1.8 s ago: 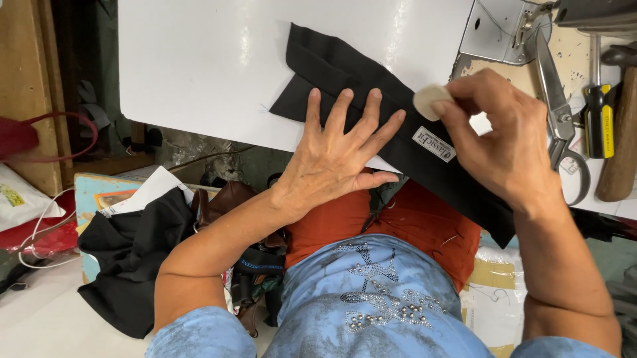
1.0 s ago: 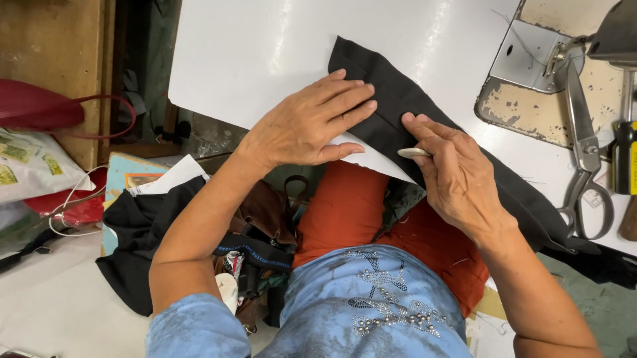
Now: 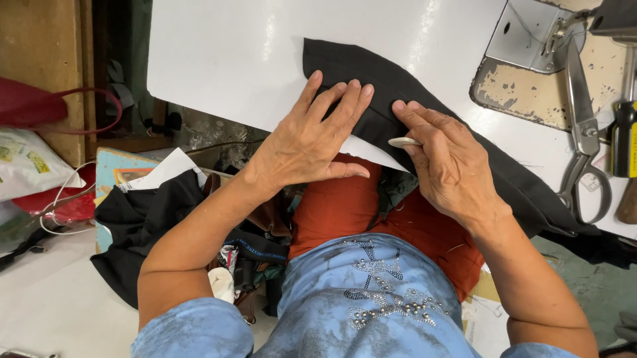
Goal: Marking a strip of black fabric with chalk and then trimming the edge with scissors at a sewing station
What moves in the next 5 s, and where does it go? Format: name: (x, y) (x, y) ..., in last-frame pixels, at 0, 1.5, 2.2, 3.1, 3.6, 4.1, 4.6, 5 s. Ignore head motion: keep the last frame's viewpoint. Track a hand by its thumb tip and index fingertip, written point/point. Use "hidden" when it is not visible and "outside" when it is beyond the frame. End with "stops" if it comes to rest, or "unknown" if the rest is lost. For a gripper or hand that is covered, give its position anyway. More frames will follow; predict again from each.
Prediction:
black fabric strip: (428, 121) (415, 137) (410, 143) (389, 135) (380, 128) (392, 130) (395, 136) (392, 136)
white tailor's chalk: (403, 142) (401, 87) (354, 60) (380, 100) (376, 106) (383, 88) (348, 55) (319, 46)
left hand: (374, 179)/(368, 90) (395, 170)/(386, 94) (393, 168)/(387, 95) (385, 165)/(364, 92) (374, 156)/(337, 81) (371, 151)/(340, 74) (379, 146)/(339, 73) (376, 143)/(336, 75)
right hand: (407, 137)/(405, 116) (404, 91)/(402, 82) (355, 62)/(359, 63) (388, 102)/(385, 90) (377, 103)/(375, 98) (383, 90)/(385, 83) (356, 52)/(353, 49) (329, 44)/(324, 45)

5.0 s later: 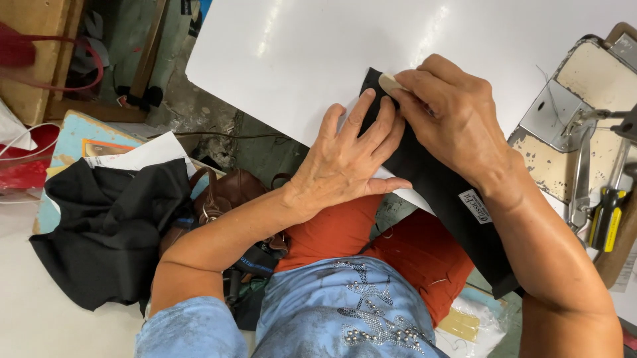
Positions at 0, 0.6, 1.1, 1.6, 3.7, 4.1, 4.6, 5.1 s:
black fabric strip: (438, 184) (436, 180) (442, 175) (435, 178) (500, 113) (475, 96) (446, 113) (456, 109)
white tailor's chalk: (391, 85) (385, 83) (408, 68) (373, 72) (618, 224) (624, 192) (595, 189) (595, 189)
left hand: (417, 185)/(397, 114) (414, 182)/(396, 111) (414, 183)/(396, 113) (413, 182)/(397, 111) (433, 80)/(443, 84) (476, 174)/(476, 157) (440, 165)/(461, 172) (449, 167)/(465, 176)
right hand: (401, 86)/(397, 85) (387, 79)/(384, 77) (410, 69)/(409, 67) (375, 70)/(374, 68) (629, 231)/outside outside (561, 246)/(586, 240) (560, 272)/(570, 259)

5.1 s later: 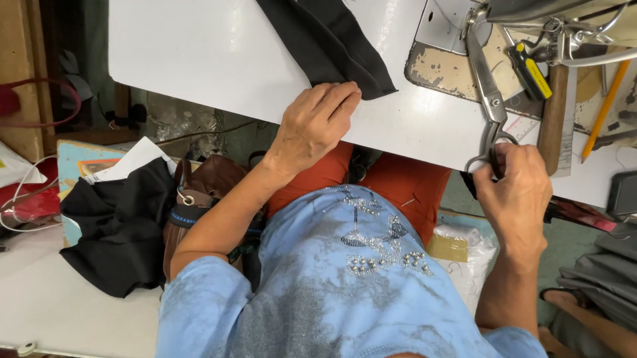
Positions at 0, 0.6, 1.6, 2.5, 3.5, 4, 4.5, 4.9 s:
black fabric strip: (323, 35) (323, 35) (320, 29) (319, 28) (318, 27) (318, 28) (313, 28) (312, 28)
large metal scissors: (494, 105) (421, 166) (419, 153) (417, 154) (417, 151) (419, 151) (415, 133) (413, 131)
right hand: (491, 166)/(498, 151) (451, 218)/(444, 209) (434, 206)/(437, 191) (434, 208)/(437, 193) (431, 205)/(436, 190) (436, 204)/(438, 190) (431, 188)/(436, 171) (427, 186)/(434, 167)

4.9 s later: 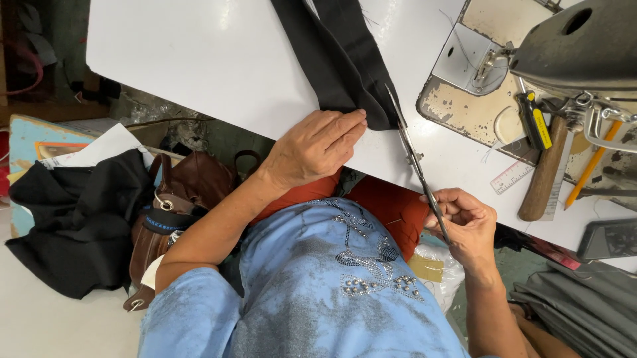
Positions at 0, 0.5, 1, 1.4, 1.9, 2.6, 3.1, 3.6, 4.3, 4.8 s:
black fabric strip: (331, 50) (333, 50) (335, 45) (334, 53) (332, 51) (332, 43) (337, 48) (340, 51) (339, 38) (339, 32)
large metal scissors: (413, 159) (413, 161) (412, 165) (410, 182) (407, 159) (403, 170) (400, 177) (398, 176) (400, 175) (397, 159)
left hand: (349, 131)/(364, 124) (350, 131)/(364, 125) (365, 116)/(367, 102) (366, 124)/(362, 105) (367, 124)/(359, 80) (384, 116)/(353, 72) (377, 127)/(355, 65) stops
right hand: (422, 219)/(430, 200) (420, 218)/(429, 203) (420, 222)/(427, 207) (434, 238)/(422, 222) (423, 214)/(422, 202) (413, 229)/(415, 213) (413, 230)/(411, 220) (411, 232)/(409, 219) (413, 228)/(410, 217) (407, 218)/(408, 202)

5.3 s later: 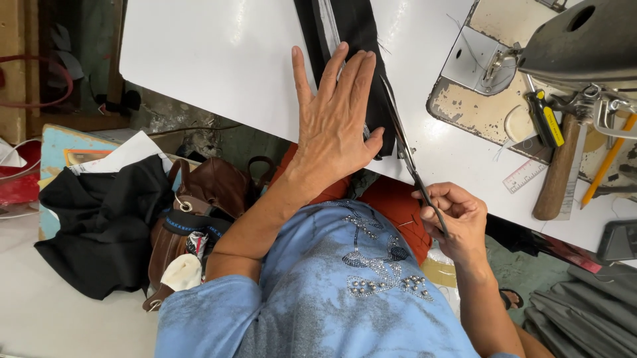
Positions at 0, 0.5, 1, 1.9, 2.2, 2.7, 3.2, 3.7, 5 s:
black fabric strip: (343, 30) (341, 27) (363, 62) (360, 59) (363, 58) (361, 55) (360, 53) (358, 53) (342, 34)
large metal scissors: (405, 152) (401, 149) (409, 167) (406, 146) (406, 144) (406, 145) (404, 137) (401, 128) (408, 149)
left hand: (382, 129)/(370, 58) (384, 128)/(374, 52) (361, 72)/(353, 24) (371, 86)/(351, 23) (367, 88)/(351, 23) (367, 87)/(350, 23) (367, 86)/(350, 22) (367, 86)/(349, 22) (383, 99)/(366, 55)
right hand: (422, 208)/(421, 196) (410, 205)/(411, 190) (420, 223)/(418, 210) (421, 196)/(417, 186) (424, 197)/(418, 186) (419, 200)/(417, 187) (419, 188)/(414, 178) (413, 184)/(415, 173) (417, 206)/(418, 192)

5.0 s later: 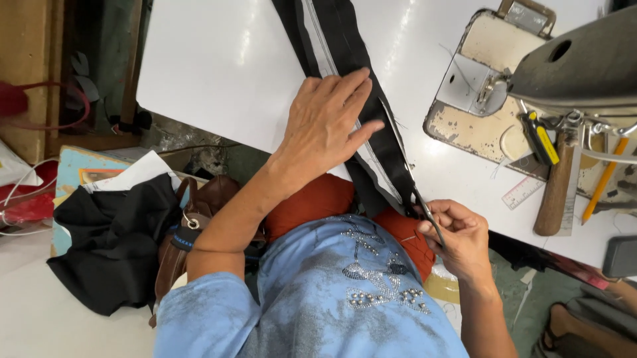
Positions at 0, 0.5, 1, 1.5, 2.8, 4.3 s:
black fabric strip: (343, 65) (361, 99) (360, 94) (358, 91) (352, 83) (363, 112)
large metal scissors: (409, 168) (412, 179) (402, 149) (400, 149) (385, 115) (403, 156)
left hand: (383, 123)/(367, 83) (353, 84)/(345, 43) (355, 82)/(345, 41) (349, 76)/(344, 43) (336, 63)/(345, 37) (355, 89)/(347, 49)
right hand: (419, 223)/(420, 210) (439, 232)/(426, 220) (418, 202)/(417, 191) (413, 202)/(414, 194) (397, 167)/(401, 164) (425, 206)/(418, 198)

